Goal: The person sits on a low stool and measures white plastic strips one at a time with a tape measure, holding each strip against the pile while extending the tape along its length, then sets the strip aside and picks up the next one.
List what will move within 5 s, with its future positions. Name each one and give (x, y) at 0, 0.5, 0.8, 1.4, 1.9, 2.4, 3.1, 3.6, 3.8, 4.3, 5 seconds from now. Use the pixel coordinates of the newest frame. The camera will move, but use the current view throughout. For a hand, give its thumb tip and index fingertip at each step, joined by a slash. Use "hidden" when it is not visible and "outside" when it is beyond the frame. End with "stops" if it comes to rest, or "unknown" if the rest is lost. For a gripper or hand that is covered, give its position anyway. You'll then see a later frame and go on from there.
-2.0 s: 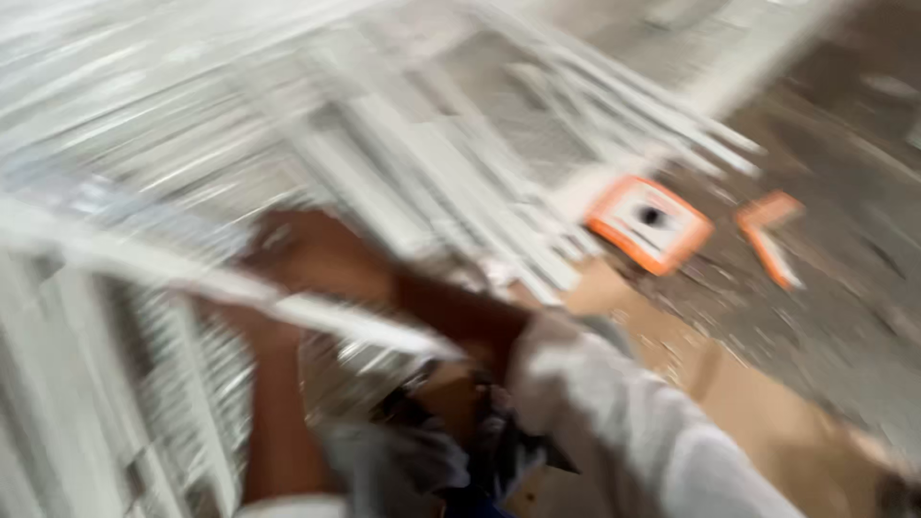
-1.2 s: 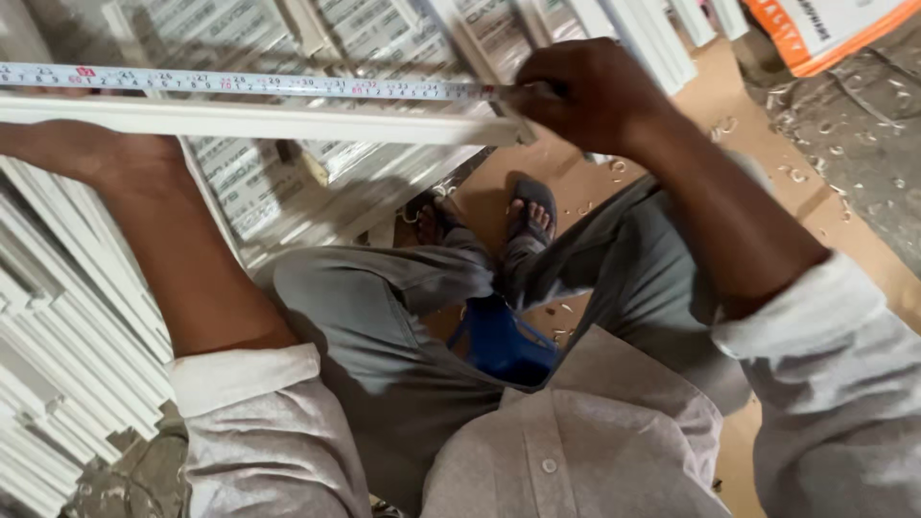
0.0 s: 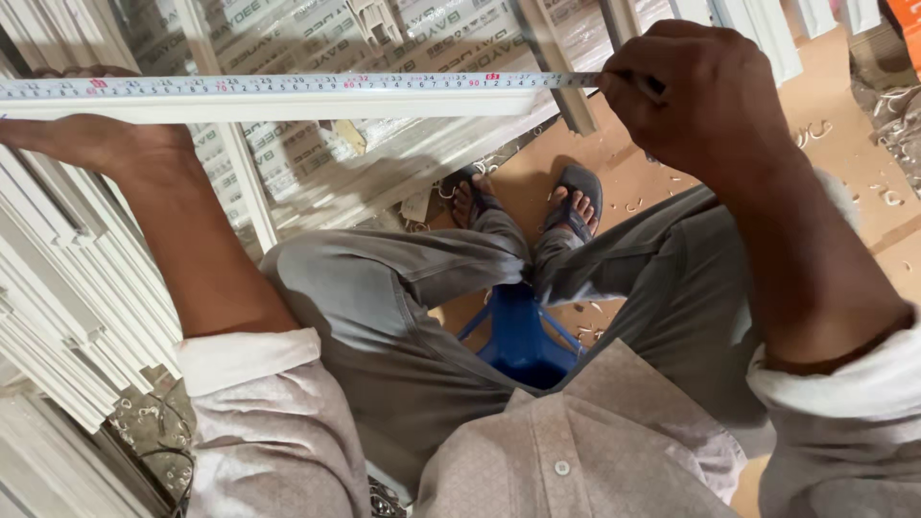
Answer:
left hand: outside/(46, 88) outside/(48, 91) outside/(43, 88) outside/(31, 75) outside/(22, 68) outside/(12, 55) outside/(19, 61) outside/(21, 54) outside/(15, 65) outside/(13, 66) outside/(40, 93)

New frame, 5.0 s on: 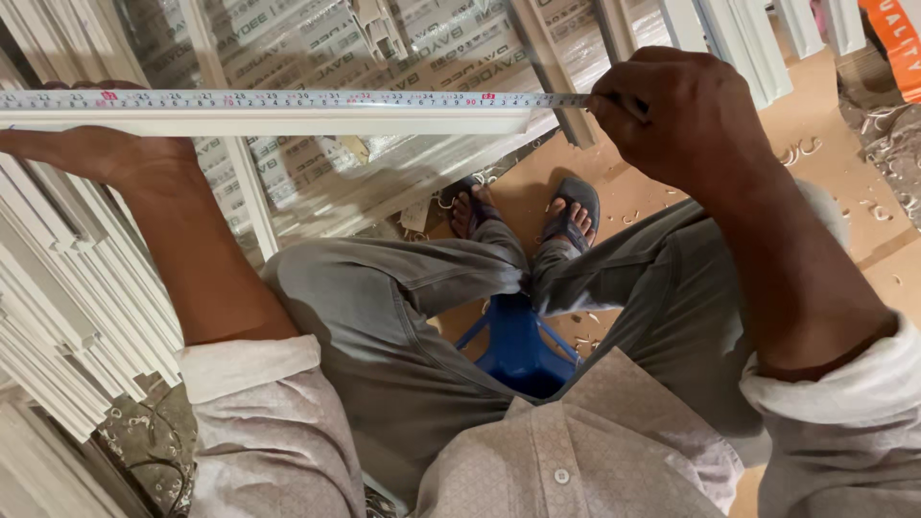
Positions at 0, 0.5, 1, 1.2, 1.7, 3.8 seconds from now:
blue tape measure: (627, 105) (628, 104) (629, 104) (630, 105) (631, 105) (606, 73)
long white plastic strip: (161, 122) (160, 121) (160, 122) (158, 121) (161, 119) (191, 84)
left hand: outside/(51, 99) outside/(9, 74) outside/(4, 86) outside outside (25, 116)/(64, 61)
right hand: (592, 98)/(609, 101) (594, 98)/(610, 101) (589, 100)/(612, 100) (592, 97)/(612, 98) (597, 98)/(612, 95) (611, 100)/(612, 77)

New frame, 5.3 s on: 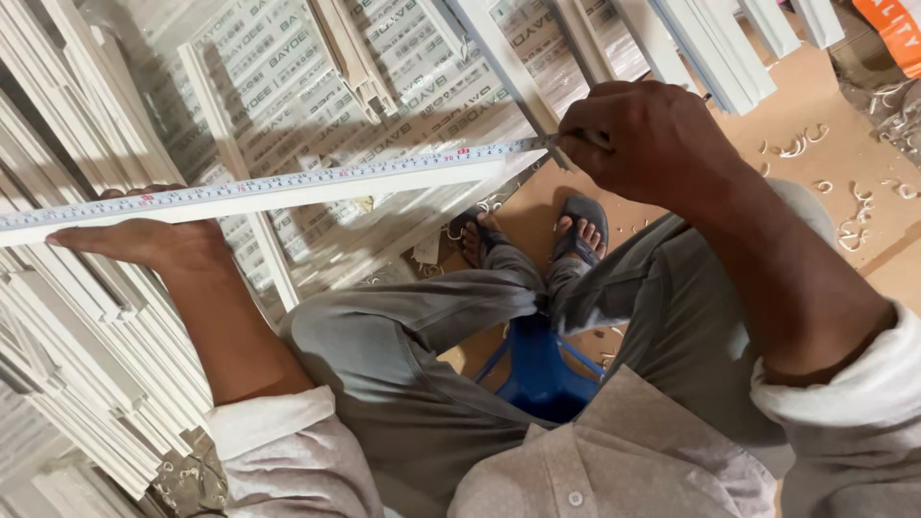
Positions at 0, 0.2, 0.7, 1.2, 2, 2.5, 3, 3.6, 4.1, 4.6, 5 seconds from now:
blue tape measure: (587, 138) (587, 139) (589, 138) (590, 138) (590, 139) (591, 138) (593, 137) (620, 119) (620, 117) (631, 149) (638, 109)
long white plastic strip: (180, 211) (181, 211) (181, 213) (181, 212) (178, 211) (181, 211) (183, 208) (197, 192) (203, 191) (206, 183) (207, 164)
left hand: (33, 249)/(70, 203) (33, 248)/(72, 204) (35, 249)/(72, 206) (33, 243)/(67, 196) (33, 244)/(67, 202) (36, 248)/(62, 203) (35, 247)/(53, 210) (57, 231)/(76, 189) (79, 230)/(97, 198) (87, 184)/(157, 162) (165, 98)/(186, 109)
right hand: (567, 137)/(570, 132) (565, 140)/(571, 134) (565, 138)/(570, 132) (567, 138)/(572, 134) (569, 138)/(572, 132) (567, 138)/(572, 134) (563, 137)/(573, 132) (574, 128)/(584, 119) (578, 130)/(589, 120) (592, 127)/(592, 145) (613, 61)/(600, 75)

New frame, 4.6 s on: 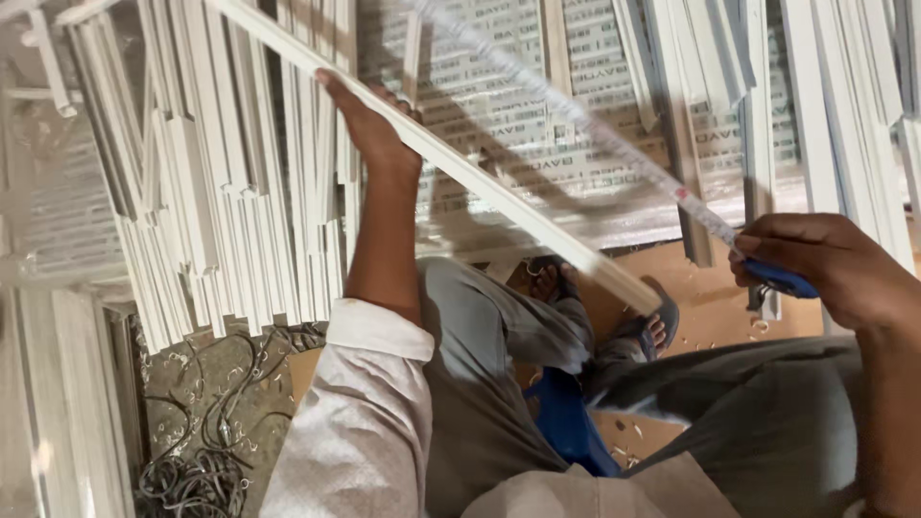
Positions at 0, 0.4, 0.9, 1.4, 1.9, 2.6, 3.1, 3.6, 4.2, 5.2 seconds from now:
blue tape measure: (779, 276) (809, 246) (839, 232) (869, 210) (892, 207) (896, 215) (891, 215) (830, 223) (802, 234) (803, 241)
long white plastic strip: (403, 129) (427, 116) (529, 136) (597, 66) (635, 65) (615, 81) stops
long white plastic strip: (672, 101) (672, 101) (672, 101) (672, 101) (672, 101) (693, 88) (622, 60) outside (385, 9) (370, 6)
left hand: (321, 85)/(373, 94) (425, 53)/(425, 68) (533, 88)/(519, 82) (631, 94)/(583, 76) (681, 116)/(654, 69) (723, 129)/(705, 124) (655, 163)/(635, 128) (510, 17)/(481, 7) (393, 27)/(423, 37) (364, 31)/(402, 20)
right hand: (751, 242)/(739, 256) (807, 197)/(787, 203) (857, 180)/(835, 186) (901, 154)/(872, 167) outside/(903, 162) outside/(901, 170) (908, 177)/(888, 176) (835, 176)/(811, 187) (784, 196)/(772, 210) (778, 206)/(766, 218)

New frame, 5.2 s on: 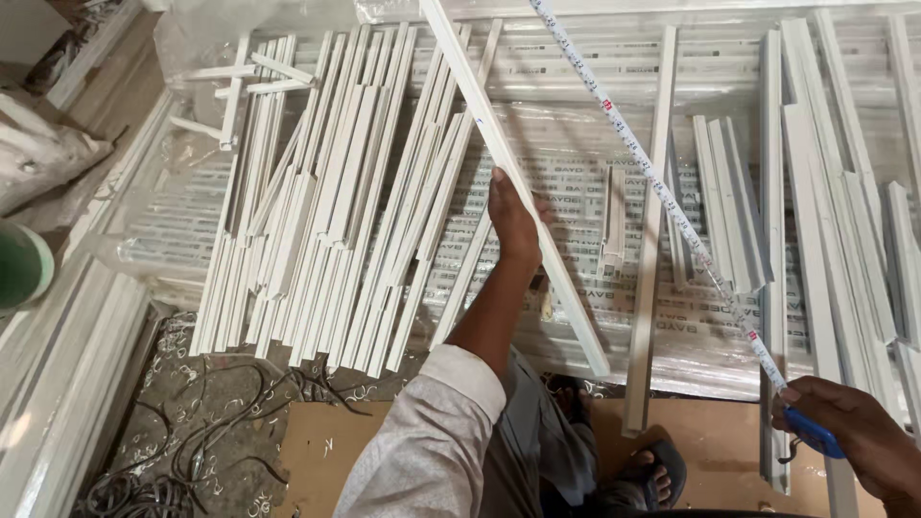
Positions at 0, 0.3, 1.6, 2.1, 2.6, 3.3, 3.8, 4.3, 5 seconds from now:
blue tape measure: (813, 432) (814, 433) (806, 431) (765, 406) (788, 440) (817, 434) stops
long white plastic strip: (501, 155) (497, 156) (503, 170) (489, 208) (479, 239) (474, 239) stops
right hand: (791, 392)/(780, 402) (791, 392)/(782, 403) (793, 404)/(781, 409) (746, 396)/(734, 408) (768, 435)/(765, 436) (774, 414)/(780, 409) stops

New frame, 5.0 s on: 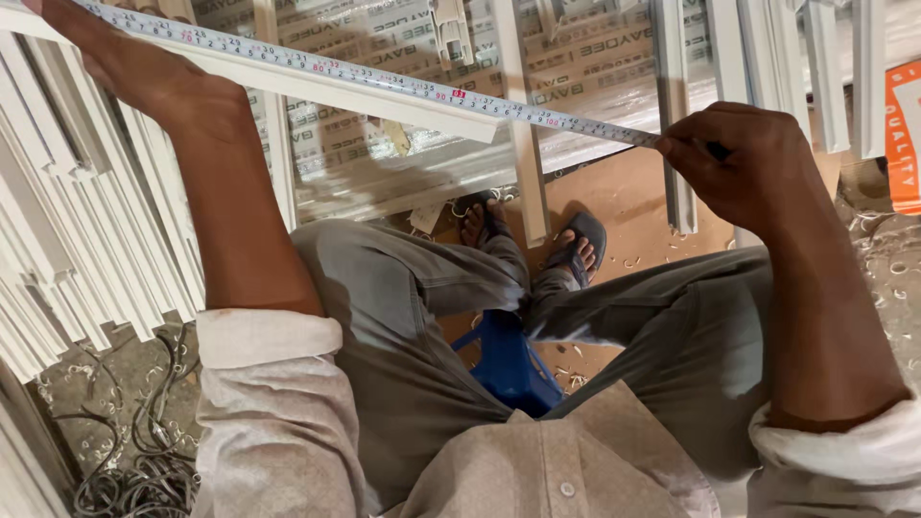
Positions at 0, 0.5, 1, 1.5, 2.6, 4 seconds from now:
left hand: (36, 6)/outside (41, 8)/outside (44, 12)/outside (39, 9)/outside (41, 9)/outside (71, 5)/(101, 22)

